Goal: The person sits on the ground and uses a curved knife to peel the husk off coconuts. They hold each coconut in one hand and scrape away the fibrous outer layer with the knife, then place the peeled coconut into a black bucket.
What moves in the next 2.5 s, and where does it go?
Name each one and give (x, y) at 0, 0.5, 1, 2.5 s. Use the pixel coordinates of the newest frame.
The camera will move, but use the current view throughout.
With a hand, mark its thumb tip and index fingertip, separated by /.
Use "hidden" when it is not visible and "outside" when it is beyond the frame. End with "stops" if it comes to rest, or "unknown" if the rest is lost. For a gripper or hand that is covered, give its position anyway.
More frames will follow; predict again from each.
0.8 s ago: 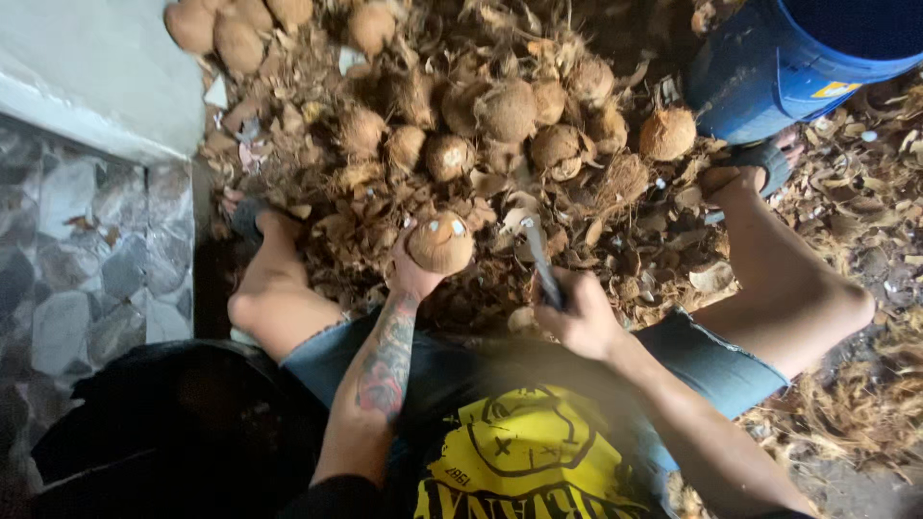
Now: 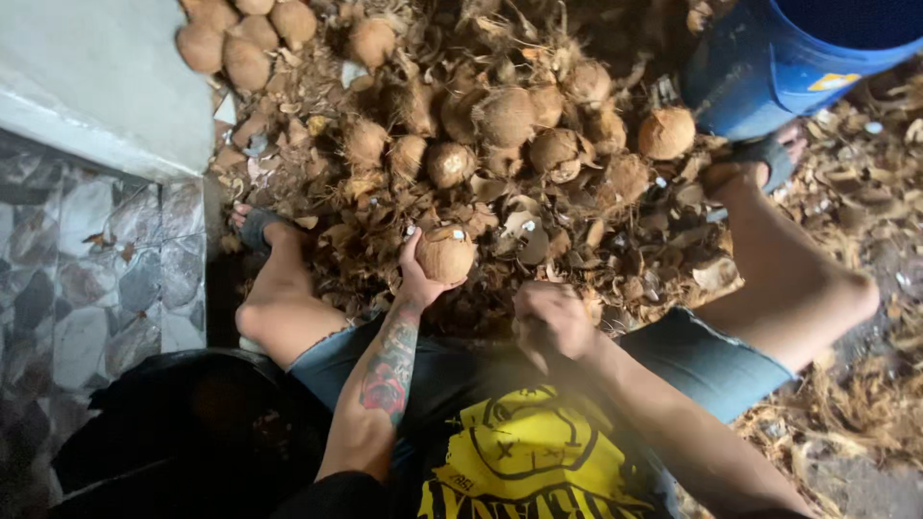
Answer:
large knife with dark handle: (545, 343) (658, 290) (536, 273) (511, 278)
right hand: (504, 351)/(519, 332) (517, 321)/(523, 319) (520, 322)/(528, 323) (505, 349)/(518, 345)

